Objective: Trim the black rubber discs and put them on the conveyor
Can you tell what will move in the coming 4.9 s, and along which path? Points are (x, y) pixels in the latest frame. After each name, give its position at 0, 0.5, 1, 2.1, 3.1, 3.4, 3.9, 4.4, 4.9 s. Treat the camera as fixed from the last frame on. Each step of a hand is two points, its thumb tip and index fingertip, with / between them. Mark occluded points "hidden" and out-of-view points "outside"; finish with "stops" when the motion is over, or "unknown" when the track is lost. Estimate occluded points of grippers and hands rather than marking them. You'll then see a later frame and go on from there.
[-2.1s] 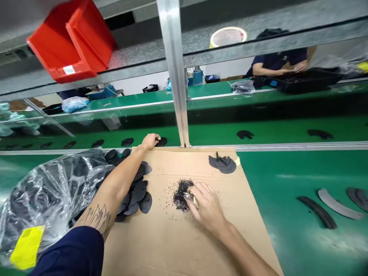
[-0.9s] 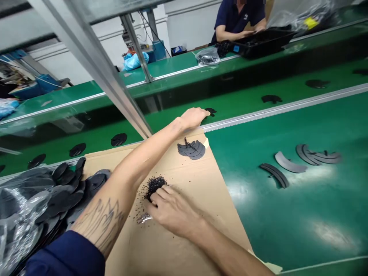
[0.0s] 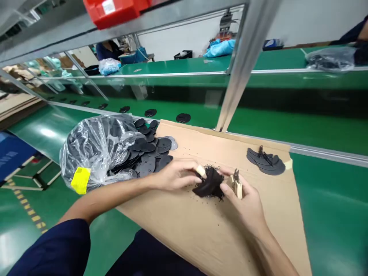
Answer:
small cutting pliers: (236, 184) (228, 173) (231, 183) (226, 186) (226, 186) (221, 188) (221, 197) (219, 195) (218, 195)
black curved piece: (209, 182) (202, 175) (210, 186) (203, 181) (202, 177) (202, 176) (197, 180) stops
black rubber disc: hidden (168, 161) (197, 167) (195, 170) (201, 178) (201, 179) (197, 183) stops
left hand: (204, 178)/(206, 177) (168, 164)/(169, 158) (199, 167)/(197, 166) (196, 166)/(193, 162) (200, 176)/(202, 174) (200, 179)/(206, 173) (204, 188)/(208, 178) stops
right hand: (218, 182)/(219, 174) (210, 169)/(216, 168) (215, 178)/(217, 180) (211, 179)/(215, 181) (210, 180)/(213, 181) (208, 182)/(209, 180) (209, 189)/(204, 185) stops

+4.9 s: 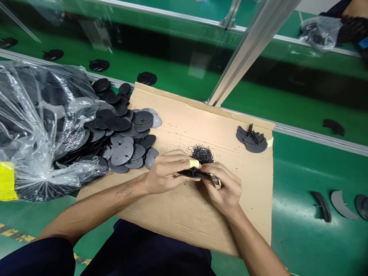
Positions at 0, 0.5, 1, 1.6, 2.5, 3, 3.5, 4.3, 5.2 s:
small cutting pliers: (216, 181) (219, 175) (209, 173) (207, 168) (227, 171) (210, 172) (209, 168) (224, 174) (203, 176)
black curved piece: (197, 174) (197, 169) (196, 171) (196, 172) (202, 171) (204, 176) (204, 177) (203, 172) (182, 91)
black rubber disc: (192, 173) (192, 168) (192, 170) (192, 172) (198, 169) (200, 175) (200, 176) (196, 173) (182, 91)
left hand: (202, 176)/(205, 167) (200, 170)/(203, 162) (202, 177)/(201, 169) (202, 176)/(200, 169) (187, 162)/(205, 162) (192, 168)/(207, 166) (193, 172)/(207, 168) (202, 161)/(200, 166) (178, 87)/(178, 88)
right hand: (202, 173)/(197, 171) (204, 168)/(204, 160) (207, 168)/(200, 163) (215, 165)/(208, 166) (221, 164)/(214, 161) (216, 164)/(208, 163) (219, 163)/(209, 164) (208, 165)/(209, 167) (209, 173)/(204, 172)

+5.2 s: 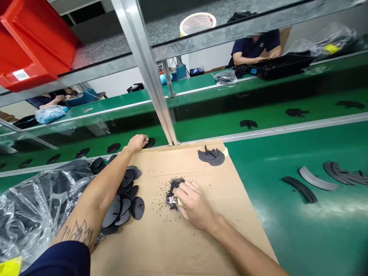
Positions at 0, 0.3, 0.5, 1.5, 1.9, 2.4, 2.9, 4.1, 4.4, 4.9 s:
small cutting pliers: (174, 201) (167, 205) (166, 208) (178, 190) (182, 187) (187, 180) (179, 186) (177, 198) (174, 200) (174, 199)
black curved piece: (149, 143) (145, 142) (143, 142) (136, 141) stops
black rubber disc: (149, 143) (145, 142) (143, 142) (136, 141) stops
black curved piece: (214, 157) (214, 157) (214, 157) (177, 178) (176, 182) (179, 182) (180, 190) (182, 198) stops
black rubber disc: hidden hidden hidden hidden (125, 197) (149, 192) (158, 192) (157, 198) stops
right hand: (179, 197)/(173, 197) (172, 200)/(172, 202) (170, 201)/(171, 203) (180, 187)/(168, 182) (169, 186)/(172, 188) (173, 179)/(179, 183) (165, 188)/(170, 188) (166, 196)/(164, 196) (165, 198)/(161, 198) (167, 196)/(159, 196)

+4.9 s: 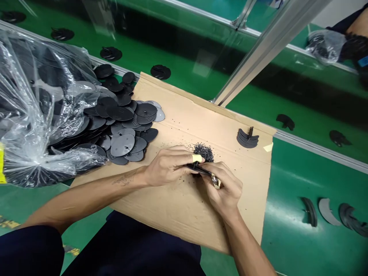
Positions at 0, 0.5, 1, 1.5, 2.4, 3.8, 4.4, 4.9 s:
small cutting pliers: (216, 181) (215, 183) (218, 185) (215, 184) (208, 177) (209, 172) (207, 176) (209, 176)
black curved piece: (200, 170) (200, 173) (197, 172) (194, 173) (192, 175) (198, 175) (199, 179) (199, 179)
black rubber disc: (194, 167) (193, 172) (191, 171) (189, 172) (187, 175) (193, 173) (194, 178) (195, 177)
left hand: (199, 170)/(205, 162) (200, 175)/(203, 166) (200, 175)/(203, 168) (200, 177)/(201, 169) (201, 182)/(202, 172) (190, 168)/(202, 168) (195, 174)/(203, 174) (195, 175)/(204, 172)
right hand: (202, 171)/(198, 168) (201, 173)/(197, 171) (202, 173)/(199, 173) (202, 174)/(197, 174) (206, 170)/(199, 168) (212, 167)/(205, 164) (208, 166)/(204, 166) (214, 166)/(208, 169)

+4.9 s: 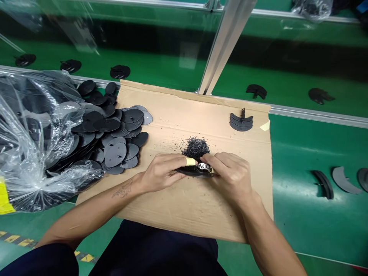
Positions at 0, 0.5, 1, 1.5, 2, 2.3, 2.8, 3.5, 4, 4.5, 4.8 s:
small cutting pliers: (205, 167) (207, 159) (215, 161) (222, 162) (225, 161) (222, 165) (221, 164) (186, 182) (189, 179) (221, 166) (225, 163)
black curved piece: (193, 171) (192, 163) (192, 159) (198, 160) (201, 158) (198, 161) (175, 82) hidden hidden hidden hidden
black rubber disc: (189, 170) (185, 163) (184, 158) (190, 160) (189, 158) (188, 160) (171, 81) hidden hidden hidden hidden
black curved piece: (256, 90) (256, 90) (256, 90) (256, 90) (256, 90) (256, 90) (256, 90) (256, 90) (256, 92) (206, 153) (204, 161)
left hand: (189, 168)/(197, 164) (181, 159)/(192, 157) (191, 159)/(187, 159) (189, 154)/(189, 158) (196, 160)/(188, 154) (188, 140)/(190, 155) (174, 80)/(175, 81) (191, 97)/(190, 94) (250, 91)/(252, 90) (200, 153)/(193, 150) (140, 121)/(140, 117)
right hand: (209, 156)/(203, 160) (216, 154)/(205, 152) (211, 158)/(202, 152) (202, 160)/(201, 159) (206, 160)/(198, 154) (200, 161)/(199, 159) (213, 157)/(209, 157) (194, 173)/(192, 176) (199, 170)/(194, 172) (214, 159)/(215, 151) (207, 154)/(209, 158)

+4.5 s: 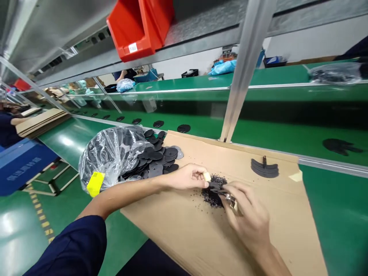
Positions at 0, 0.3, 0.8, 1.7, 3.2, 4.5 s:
small cutting pliers: (229, 199) (233, 199) (238, 196) (239, 197) (239, 197) (223, 209)
black curved piece: (216, 186) (216, 194) (218, 192) (219, 194) (220, 195) (208, 198)
black rubber disc: hidden hidden hidden (176, 160) (211, 189) (202, 195)
left hand: (213, 186)/(208, 184) (172, 158)/(173, 155) (173, 158)/(175, 156) (177, 161)/(179, 158) (217, 185)/(216, 183) (208, 200)/(212, 189)
right hand: (224, 193)/(222, 184) (217, 188)/(221, 194) (221, 184)/(228, 194) (222, 186)/(227, 195) (222, 187)/(223, 191) (212, 201)/(206, 196)

